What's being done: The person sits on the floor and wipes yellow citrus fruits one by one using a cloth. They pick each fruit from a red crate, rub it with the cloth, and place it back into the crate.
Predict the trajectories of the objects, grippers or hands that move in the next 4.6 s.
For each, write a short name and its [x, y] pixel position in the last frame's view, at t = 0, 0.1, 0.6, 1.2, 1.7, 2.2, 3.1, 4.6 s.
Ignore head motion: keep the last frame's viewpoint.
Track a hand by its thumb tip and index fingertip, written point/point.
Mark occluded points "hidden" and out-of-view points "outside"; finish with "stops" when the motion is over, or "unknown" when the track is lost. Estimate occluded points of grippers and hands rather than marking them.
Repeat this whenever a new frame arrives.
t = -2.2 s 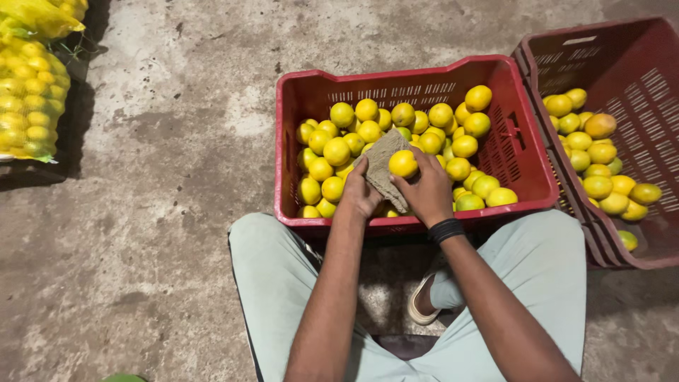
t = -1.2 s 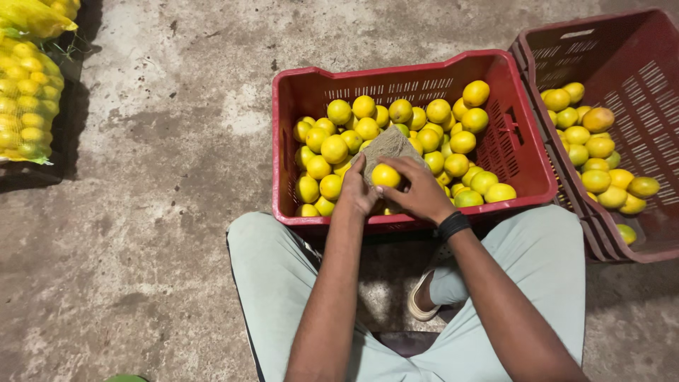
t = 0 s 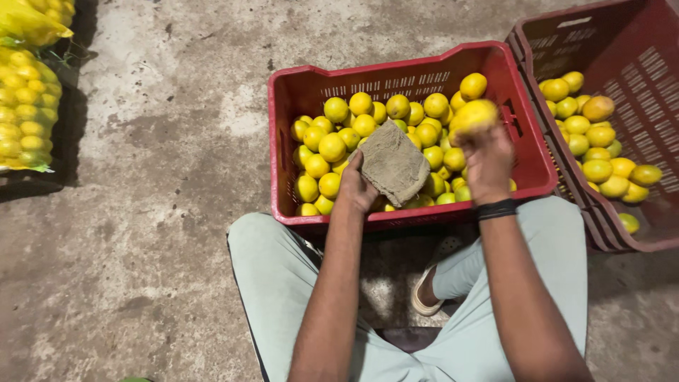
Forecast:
grey-beige cloth: [394, 162] [393, 163] [394, 163] [394, 166] [379, 162] [381, 162] [383, 160] [383, 170]
yellow citrus fruit: [475, 118] [549, 94] hidden hidden hidden hidden hidden hidden
yellow citrus fruit: hidden hidden hidden hidden [383, 170] [393, 160] [383, 166] [390, 158]
right hand: [494, 117]/[478, 112] [534, 119]/[517, 99] [456, 158]/[456, 146] [447, 153]/[450, 146] [392, 180]/[381, 154] [387, 182]/[388, 147] [387, 177]/[385, 149] [387, 177]/[391, 144]

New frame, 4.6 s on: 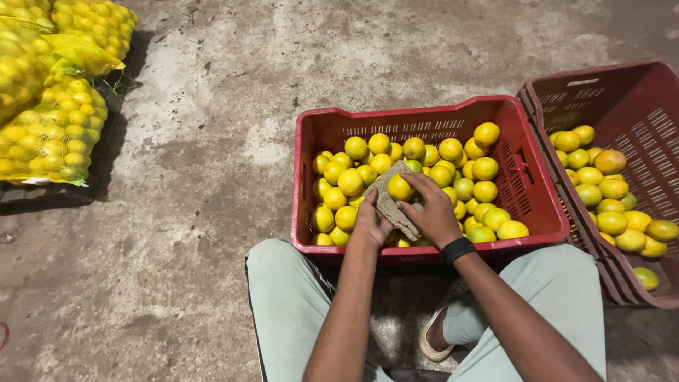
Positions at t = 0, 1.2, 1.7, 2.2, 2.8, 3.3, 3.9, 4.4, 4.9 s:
grey-beige cloth: [394, 198] [389, 198] [393, 197] [393, 194] [391, 195] [390, 183] [392, 191] stops
yellow citrus fruit: [401, 187] [398, 190] [400, 189] [402, 185] [402, 190] [392, 199] [410, 185] [408, 190] [399, 185]
right hand: [397, 205]/[402, 174] [401, 202]/[401, 180] [404, 192]/[405, 173] [398, 193]/[408, 169] [395, 205]/[401, 178] [387, 214]/[390, 185] [399, 194]/[407, 163] [394, 200]/[408, 169] [398, 195]/[408, 176]

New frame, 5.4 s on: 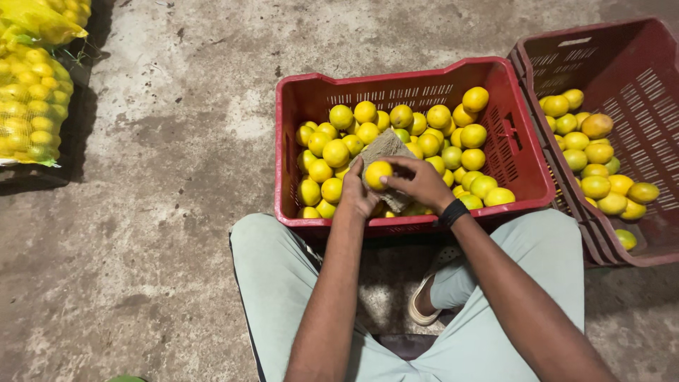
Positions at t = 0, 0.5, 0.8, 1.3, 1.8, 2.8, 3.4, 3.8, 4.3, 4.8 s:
yellow citrus fruit: [379, 175] [382, 176] [397, 159] [395, 158] [394, 160] [389, 166] [380, 170] [386, 162] [388, 166] [383, 168]
right hand: [385, 179]/[384, 156] [381, 189]/[382, 158] [389, 174]/[402, 143] [390, 173]/[394, 143] [387, 177]/[392, 145] [383, 182]/[392, 151] [383, 182]/[387, 153] [385, 177]/[393, 148] [384, 179]/[388, 152] [384, 182]/[386, 152]

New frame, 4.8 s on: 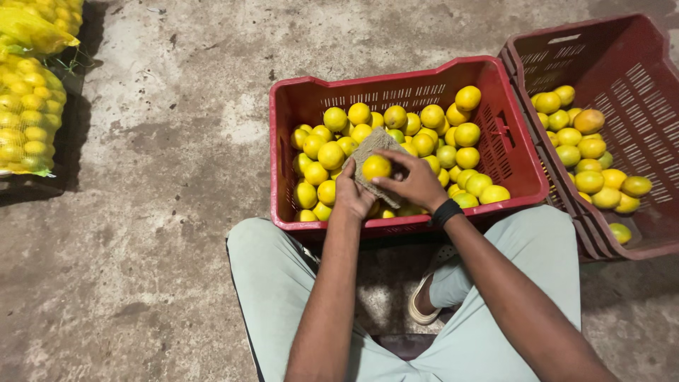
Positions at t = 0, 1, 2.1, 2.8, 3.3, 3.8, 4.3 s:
yellow citrus fruit: [377, 169] [375, 172] [595, 161] stops
green citrus fruit: hidden hidden hidden hidden [442, 132] [387, 156] [386, 154]
right hand: [378, 182]/[379, 152] [374, 182]/[375, 153] [432, 140]/[432, 133] [423, 171]/[422, 159] [430, 142]/[454, 121] [383, 173]/[387, 141] [385, 172]/[395, 141]

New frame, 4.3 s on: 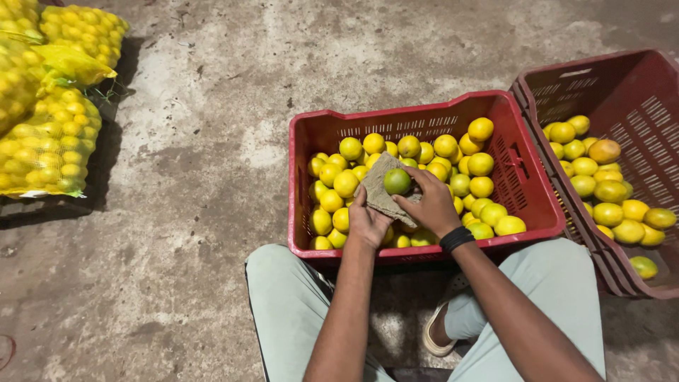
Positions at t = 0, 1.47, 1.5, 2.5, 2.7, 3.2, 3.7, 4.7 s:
green citrus fruit: [397, 181] [386, 194] [385, 194] [381, 193] [402, 175] [395, 189] [391, 182] [385, 194]
right hand: [396, 199]/[406, 169] [387, 208]/[389, 174] [385, 211]/[386, 178] [385, 211]/[387, 179] [403, 190]/[413, 161] [395, 210]/[389, 181] [394, 202]/[400, 170] [385, 212]/[384, 180]

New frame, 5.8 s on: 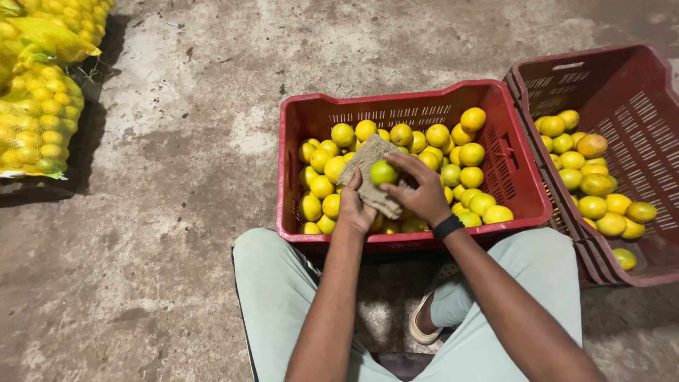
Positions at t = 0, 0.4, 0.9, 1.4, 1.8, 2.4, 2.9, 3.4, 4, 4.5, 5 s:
green citrus fruit: [383, 173] [390, 169] [377, 180] [371, 191] [384, 179] [381, 186] [379, 178] [390, 170] [386, 174] [381, 178] [375, 186]
right hand: [382, 190]/[386, 156] [384, 186]/[393, 155] [379, 196]/[378, 165] [377, 204]/[370, 174] [381, 193]/[386, 165] [375, 202]/[375, 173] [376, 196]/[379, 163] [382, 186]/[391, 155] [380, 187]/[387, 159] [378, 195]/[382, 161] [375, 205]/[375, 164]

